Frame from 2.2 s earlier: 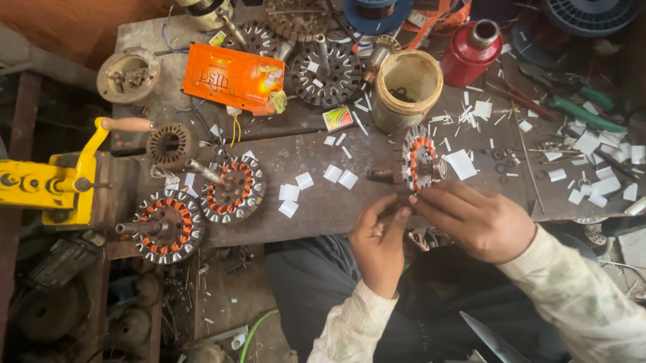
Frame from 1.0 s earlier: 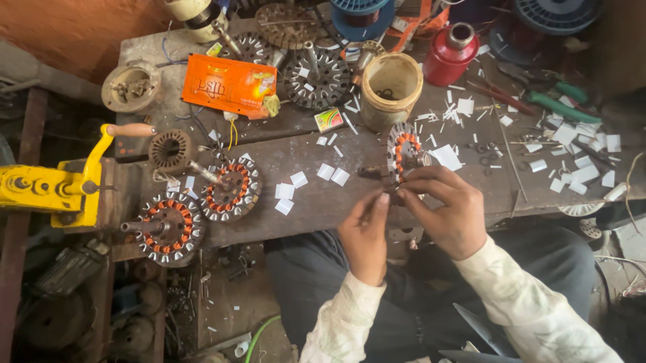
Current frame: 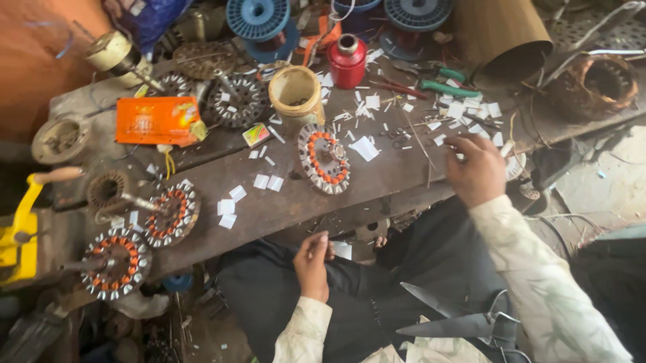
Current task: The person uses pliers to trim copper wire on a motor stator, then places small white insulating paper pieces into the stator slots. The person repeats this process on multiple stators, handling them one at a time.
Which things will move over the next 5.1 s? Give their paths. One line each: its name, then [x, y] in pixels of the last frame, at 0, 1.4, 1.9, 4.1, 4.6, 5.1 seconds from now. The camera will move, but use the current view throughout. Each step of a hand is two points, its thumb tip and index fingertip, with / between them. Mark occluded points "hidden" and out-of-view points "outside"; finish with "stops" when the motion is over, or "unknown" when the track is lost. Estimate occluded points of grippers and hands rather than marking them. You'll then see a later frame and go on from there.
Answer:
small white insulating paper piece: [227, 221] [357, 255] [394, 265] hidden hidden hidden
left hand: [324, 240]/[325, 234] [348, 262]/[344, 248] [388, 267]/[391, 259] unknown
right hand: [449, 148]/[447, 140] [374, 268]/[369, 238] [404, 271]/[406, 266] unknown

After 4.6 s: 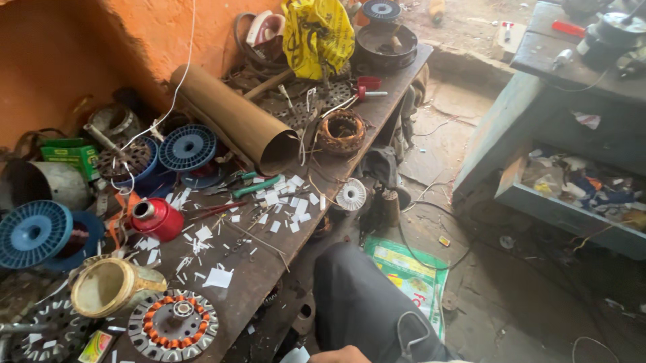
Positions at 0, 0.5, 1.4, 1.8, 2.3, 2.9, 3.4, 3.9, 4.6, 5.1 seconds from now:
large metal scissors: [412, 343] [412, 343] [412, 343] [412, 358] [406, 336] [375, 248] [329, 249] [330, 246] [324, 241] [329, 246]
small white insulating paper piece: hidden hidden [309, 357] [252, 291] stops

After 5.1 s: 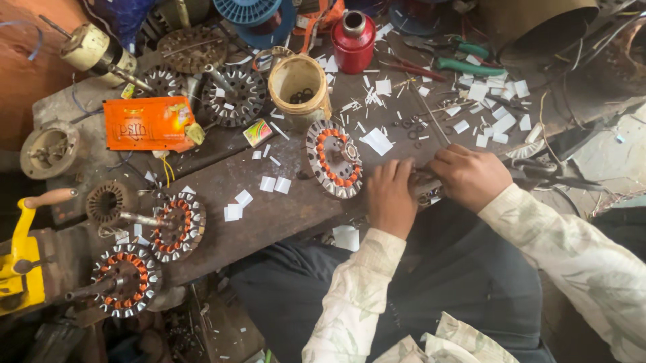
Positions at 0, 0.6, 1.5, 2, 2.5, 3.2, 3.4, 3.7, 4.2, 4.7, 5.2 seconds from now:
large metal scissors: [500, 175] [509, 199] [506, 195] [495, 187] [528, 242] [529, 259] [534, 260] [554, 237] [520, 188] [509, 187] [507, 182]
left hand: [410, 187]/[411, 162] [409, 179]/[418, 157] [414, 188]/[407, 164] [416, 193]/[410, 169] [418, 170]/[410, 157] [413, 163]/[402, 163] [419, 167]/[402, 164] [421, 179]/[417, 166] [415, 196]/[421, 170] [423, 191]/[421, 182] [415, 194]/[420, 177]
right hand: [446, 181]/[436, 169] [450, 209]/[444, 202] [440, 173]/[441, 168] [433, 173]/[434, 171] [474, 214]/[472, 210] [464, 254]/[455, 238] [465, 252]/[456, 237] [475, 212]/[473, 203] [446, 176]/[437, 168] [451, 191]/[434, 176] [448, 173]/[436, 165]

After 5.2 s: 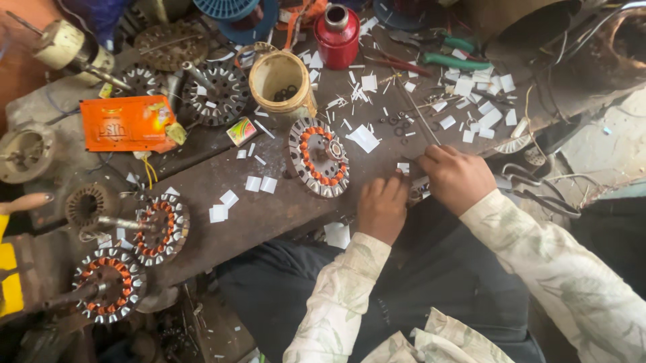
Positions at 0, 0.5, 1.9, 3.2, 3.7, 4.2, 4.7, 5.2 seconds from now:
large metal scissors: [490, 182] [496, 188] [464, 288] stops
small white insulating paper piece: [403, 168] [402, 169] hidden [368, 259] [314, 169] hidden hidden hidden
left hand: [402, 194]/[407, 177] [404, 184]/[409, 170] [409, 289]/[400, 282] [363, 262]/[358, 258] [313, 187]/[304, 177] [320, 187]/[310, 175] [322, 191]/[312, 180] [322, 192]/[312, 178]
right hand: [434, 173]/[423, 165] [438, 190]/[426, 180] [417, 274]/[405, 269] [378, 267]/[370, 241] [322, 173]/[315, 160] [329, 179]/[321, 167] [340, 197]/[309, 176] [334, 188]/[321, 174]

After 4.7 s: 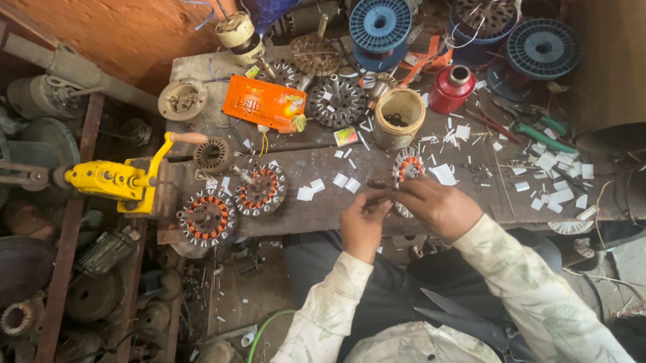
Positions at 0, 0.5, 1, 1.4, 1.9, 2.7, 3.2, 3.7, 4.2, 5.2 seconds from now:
small white insulating paper piece: [352, 186] [352, 186] [352, 186] [352, 186] [352, 186] [404, 235] [442, 272] [451, 280] [444, 273] [443, 286]
left hand: [389, 204]/[383, 193] [389, 205]/[384, 192] [387, 197]/[386, 191] [390, 202]/[382, 188] [350, 222]/[328, 199] [382, 244]/[379, 236] [435, 275]/[437, 265] [443, 282]/[446, 278] [438, 263]/[440, 262] [440, 278]/[442, 279]
right hand: [409, 214]/[393, 189] [405, 205]/[400, 191] [409, 211]/[406, 184] [424, 226]/[425, 198] [489, 319]/[490, 301] [458, 291]/[458, 277] [457, 278]/[459, 263] [456, 297]/[467, 285] [453, 272]/[455, 264] [452, 289]/[456, 281]

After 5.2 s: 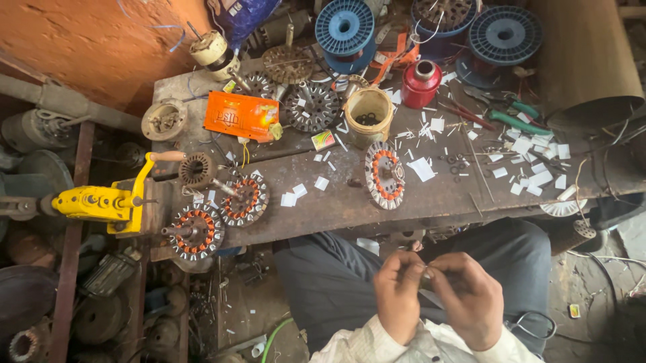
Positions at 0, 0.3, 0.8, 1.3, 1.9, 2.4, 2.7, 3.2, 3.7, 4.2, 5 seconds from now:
large metal scissors: [479, 317] [479, 317] [479, 317] [479, 317] [479, 317] [479, 317] [479, 317] [479, 317] [485, 322] [542, 288] [509, 223]
small white insulating paper piece: [426, 272] [438, 285] [447, 274] [446, 271] [439, 273] [434, 273] [440, 275] [449, 277] [438, 195] [444, 193] [434, 192]
left hand: [422, 264]/[424, 265] [432, 274]/[433, 278] [434, 267]/[434, 265] [441, 273]/[439, 267] [432, 273]/[432, 269] [431, 273]/[432, 268] [431, 270]/[430, 269] [442, 270]/[444, 266] [442, 216]/[444, 204] [446, 218]/[447, 200] [435, 217]/[437, 198]
right hand: [434, 274]/[437, 266] [444, 281]/[445, 279] [445, 286]/[450, 271] [456, 283]/[456, 269] [445, 285]/[450, 276] [445, 283]/[450, 276] [438, 281]/[442, 272] [460, 286]/[457, 277] [458, 330]/[455, 304] [520, 286]/[526, 266] [469, 206]/[462, 194]

